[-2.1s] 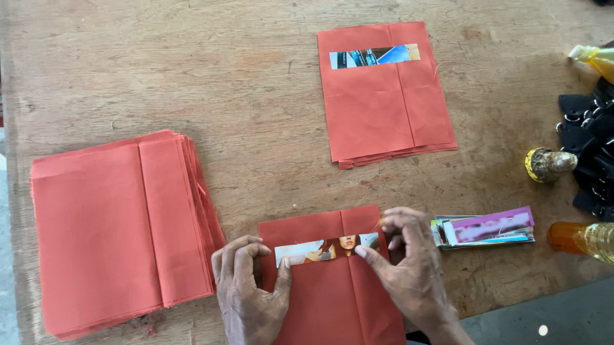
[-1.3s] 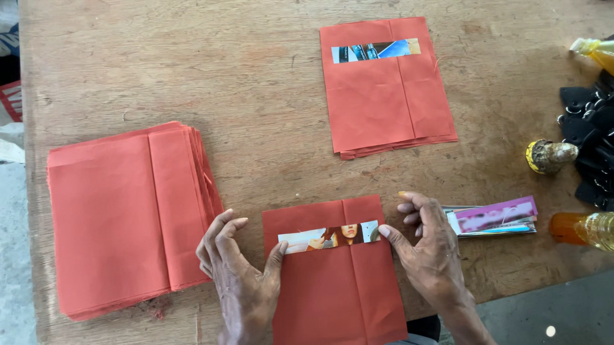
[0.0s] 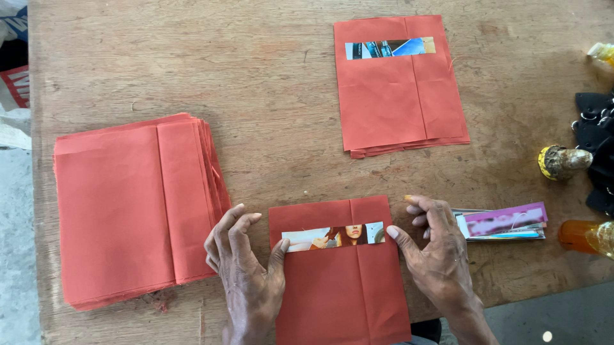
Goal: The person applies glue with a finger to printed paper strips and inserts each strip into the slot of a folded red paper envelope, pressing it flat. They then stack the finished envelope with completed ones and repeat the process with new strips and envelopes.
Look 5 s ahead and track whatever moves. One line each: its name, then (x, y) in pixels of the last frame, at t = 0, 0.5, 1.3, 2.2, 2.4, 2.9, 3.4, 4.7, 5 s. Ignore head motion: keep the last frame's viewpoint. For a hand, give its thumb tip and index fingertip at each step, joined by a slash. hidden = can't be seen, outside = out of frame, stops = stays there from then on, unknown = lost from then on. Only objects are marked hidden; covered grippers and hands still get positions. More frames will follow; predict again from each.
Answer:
left hand: (288, 242)/(256, 215) (287, 243)/(256, 217) (288, 246)/(252, 218) (281, 251)/(263, 224) (360, 282)/(370, 239) (313, 284)/(275, 241) (318, 284)/(303, 242) (382, 265)/(359, 214) (322, 278)/(284, 231)
right hand: (389, 231)/(407, 200) (388, 232)/(407, 200) (304, 291)/(322, 238) (394, 273)/(415, 225) (389, 275)/(408, 228) (388, 272)/(395, 228) (382, 246)/(431, 200) (381, 244)/(397, 197) (387, 235)/(407, 189)

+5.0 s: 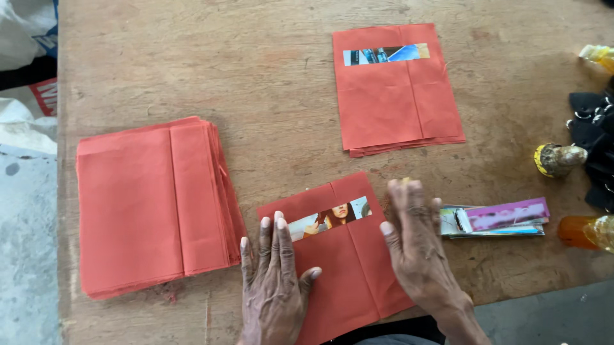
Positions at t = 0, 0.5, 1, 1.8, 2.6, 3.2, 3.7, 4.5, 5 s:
red creased sheet: (335, 257) (333, 256) (344, 262) (342, 265) (322, 256) (353, 242) (384, 237) (354, 234) (347, 239)
paper strip with woman's photo: (325, 220) (323, 219) (329, 219) (309, 236) (321, 220) (354, 223) (385, 226) (350, 198) (334, 201)
left hand: (320, 266)/(284, 221) (310, 259)/(285, 219) (311, 227)/(308, 204) (316, 241)/(278, 161) (290, 226)/(251, 164) (361, 224)/(354, 132) (328, 239)/(336, 222) (311, 203)/(314, 190) (300, 207)/(287, 183)
right hand: (383, 226)/(400, 181) (377, 223)/(401, 178) (380, 243)/(407, 173) (328, 254)/(302, 157) (363, 237)/(343, 140) (381, 210)/(367, 114) (465, 223)/(453, 140) (381, 201)/(388, 141) (425, 155)/(402, 140)

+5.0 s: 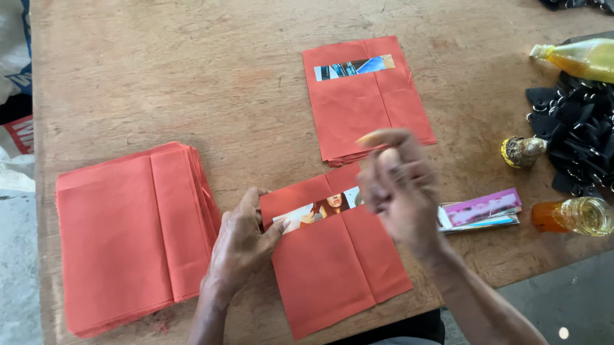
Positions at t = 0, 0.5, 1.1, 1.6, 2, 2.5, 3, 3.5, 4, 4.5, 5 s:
red creased sheet: (334, 247) (331, 252) (341, 234) (384, 104) (364, 100) (369, 100) stops
paper strip with woman's photo: (318, 211) (314, 212) (335, 202) (371, 63) (352, 66) stops
purple printed paper strip: (479, 208) (479, 208) (479, 208) (479, 208) (479, 208) (479, 208) (479, 208) (511, 203) (507, 199) (508, 182) (544, 269)
left hand: (283, 220)/(269, 198) (280, 220)/(263, 208) (286, 212)/(282, 183) (335, 63)/(309, 40) (325, 66)/(301, 40) (323, 61)/(307, 36) (469, 135)/(447, 142) (508, 213)/(505, 197) (505, 200)/(509, 195) (523, 184)/(520, 182) (561, 264)/(546, 251)
right hand: (390, 160)/(369, 148) (325, 156)/(307, 161) (377, 199)/(385, 141) (423, 48)/outside (396, 55)/(423, 8) (428, 37)/outside (571, 158)/(610, 113) outside outside (612, 256)/outside outside

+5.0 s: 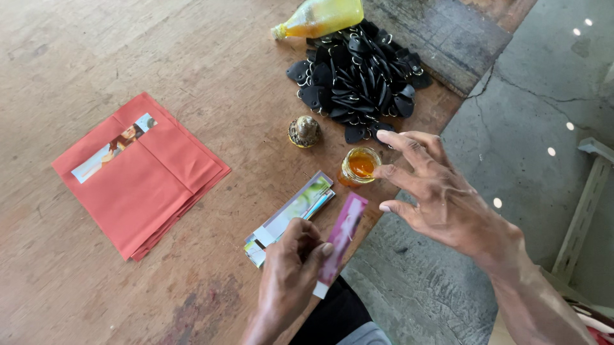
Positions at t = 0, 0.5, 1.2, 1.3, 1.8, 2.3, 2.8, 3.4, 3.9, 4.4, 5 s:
purple printed paper strip: (340, 244) (354, 251) (354, 250) (353, 250) (347, 251) stops
left hand: (329, 244)/(317, 238) (348, 251)/(331, 239) (349, 248)/(333, 239) (348, 248)/(333, 240) (323, 256)/(311, 251) (319, 254)/(306, 247) (319, 252)/(308, 247) (319, 252)/(309, 248) stops
right hand: (377, 212)/(371, 174) (394, 266)/(391, 214) (378, 277)/(373, 220) (374, 284)/(369, 225) (356, 319)/(336, 272) (363, 299)/(362, 247) (378, 265)/(370, 210) (388, 253)/(367, 220) (393, 252)/(371, 225) (375, 199)/(362, 165) (371, 200)/(364, 169)

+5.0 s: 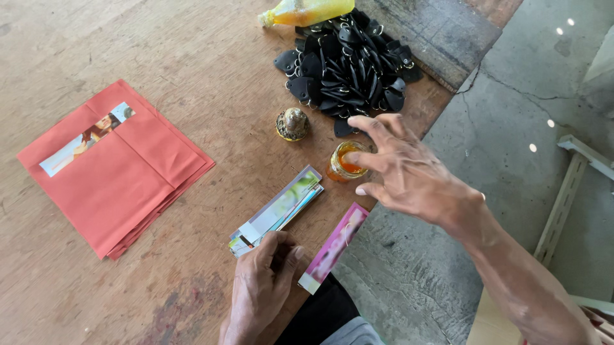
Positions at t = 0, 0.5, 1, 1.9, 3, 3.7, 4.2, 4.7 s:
left hand: (301, 250)/(292, 245) (298, 246)/(290, 242) (296, 243)/(290, 243) (285, 247)/(283, 247) (291, 244)/(286, 246) (291, 245)/(288, 247) (290, 243)/(287, 247) (292, 266)/(286, 257)
right hand: (360, 196)/(354, 164) (424, 210)/(447, 174) (362, 280)/(349, 214) (343, 311)/(304, 279) (353, 288)/(338, 237) (358, 278)/(345, 230) (357, 278)/(330, 236) (353, 306)/(309, 283)

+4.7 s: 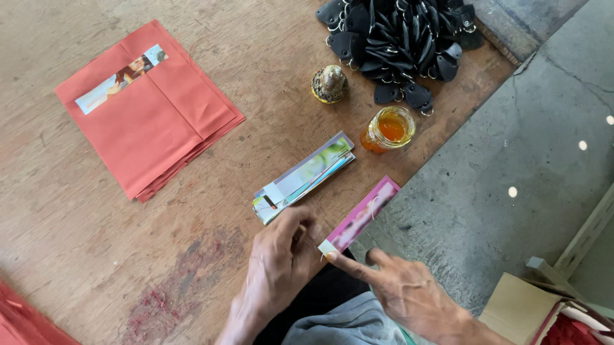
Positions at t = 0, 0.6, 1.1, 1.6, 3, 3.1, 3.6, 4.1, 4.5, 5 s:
purple printed paper strip: (359, 217) (359, 217) (359, 217) (359, 218) (372, 244) (334, 248) (136, 317) (126, 312) (144, 295) (197, 261)
red creased sheet: hidden hidden hidden hidden outside outside outside outside outside (157, 318)
left hand: (319, 229)/(313, 219) (334, 267)/(321, 238) (329, 270)/(311, 241) (334, 263)/(330, 252) (314, 291)/(292, 294) (286, 299)/(264, 307) outside outside outside outside
right hand: (374, 278)/(331, 249) (415, 231)/(402, 192) (362, 272)/(321, 242) (411, 216)/(388, 180) (385, 268)/(390, 255) (335, 273)/(337, 258) outside outside outside (124, 329)/(112, 326)

